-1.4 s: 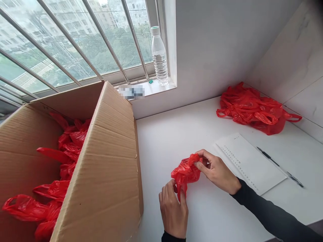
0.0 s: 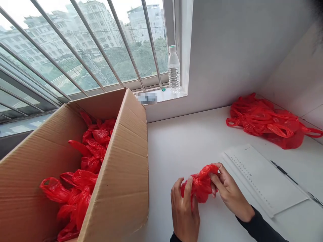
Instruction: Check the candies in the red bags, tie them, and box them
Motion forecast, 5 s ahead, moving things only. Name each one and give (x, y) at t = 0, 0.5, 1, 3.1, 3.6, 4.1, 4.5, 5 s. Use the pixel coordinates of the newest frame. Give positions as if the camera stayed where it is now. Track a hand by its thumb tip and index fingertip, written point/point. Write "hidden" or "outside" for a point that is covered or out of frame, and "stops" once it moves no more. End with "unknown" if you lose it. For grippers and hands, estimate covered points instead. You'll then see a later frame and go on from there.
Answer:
red plastic bag of dark red wrapped candies: (201, 186) (197, 184) (199, 192) (205, 202) (213, 208) (207, 201) (208, 195) (210, 195)
left hand: (189, 195)/(192, 180) (187, 195)/(182, 180) (186, 206)/(184, 192) (206, 206)/(202, 205) (196, 199)/(197, 203) (187, 194)/(186, 191) (189, 186)/(189, 187) (195, 194)/(189, 185)
right hand: (210, 171)/(208, 173) (213, 174)/(209, 176) (214, 171)/(213, 175) (209, 210)/(206, 202) (221, 191)/(218, 179) (224, 187)/(222, 188) (229, 181)/(227, 184) (225, 190)/(223, 184)

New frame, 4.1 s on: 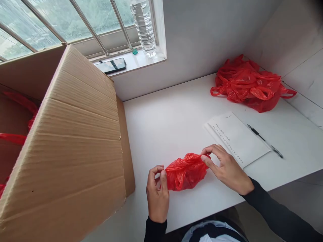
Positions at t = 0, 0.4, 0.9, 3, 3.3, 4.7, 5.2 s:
red plastic bag of dark red wrapped candies: (185, 173) (186, 168) (188, 168) (188, 183) (188, 179) (185, 181) (187, 189)
left hand: (166, 171)/(166, 168) (167, 164)/(168, 164) (173, 170)/(167, 162) (173, 187)/(160, 179) (169, 192)/(156, 179) (158, 199)/(145, 175) (158, 209)/(135, 186)
right hand: (201, 158)/(200, 158) (206, 152)/(205, 154) (201, 161)/(201, 155) unknown

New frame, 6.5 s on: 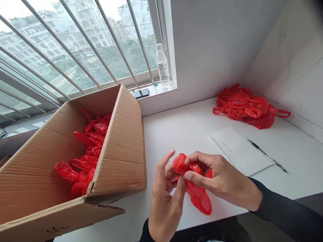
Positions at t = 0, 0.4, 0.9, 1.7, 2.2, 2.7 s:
red plastic bag of dark red wrapped candies: (193, 180) (188, 178) (188, 172) (183, 154) (185, 164) (188, 171)
left hand: (185, 175)/(175, 153) (177, 170)/(172, 152) (177, 154)/(183, 167) (196, 157)/(196, 167) (190, 163)/(193, 168) (179, 166)/(190, 154)
right hand: (186, 173)/(188, 175) (190, 160)/(193, 164) (186, 150)/(187, 154) (179, 157)/(170, 145) (189, 158)/(186, 157) (184, 161)/(181, 162)

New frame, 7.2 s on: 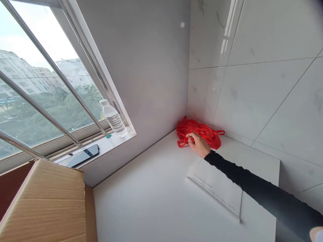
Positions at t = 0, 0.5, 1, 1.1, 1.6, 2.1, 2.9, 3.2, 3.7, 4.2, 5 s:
red plastic bag of red and gold wrapped candies: hidden (190, 128) (176, 211) (178, 238) outside outside outside outside outside outside outside
right hand: (188, 141)/(187, 138) (188, 123)/(190, 121) (185, 191)/(181, 194) (187, 212)/(182, 217) (192, 239)/(187, 233) (190, 237)/(185, 229) (198, 203)/(200, 205) outside (190, 241)/outside (184, 224)/(182, 229) (188, 220)/(183, 198)

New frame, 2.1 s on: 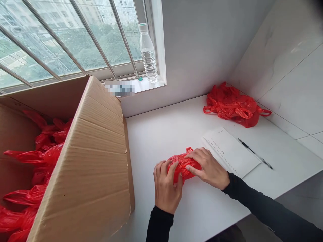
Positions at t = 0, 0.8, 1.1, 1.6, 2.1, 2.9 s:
red plastic bag of red and gold wrapped candies: (183, 167) (182, 165) (179, 167) (177, 172) (175, 168) (180, 172)
left hand: (177, 173)/(179, 166) (166, 173)/(166, 167) (166, 173)/(161, 171) (167, 170)/(165, 167) (160, 166)/(164, 159) (166, 181)/(163, 181)
right hand: (190, 165)/(187, 160) (207, 149)/(206, 152) (203, 167)/(198, 165) (190, 167)/(186, 167) (186, 158)/(183, 161) (194, 155)/(193, 142)

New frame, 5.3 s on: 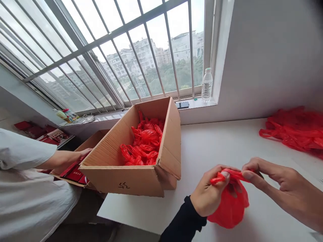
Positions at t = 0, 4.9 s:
right hand: (244, 179)/(249, 185) (322, 115)/outside

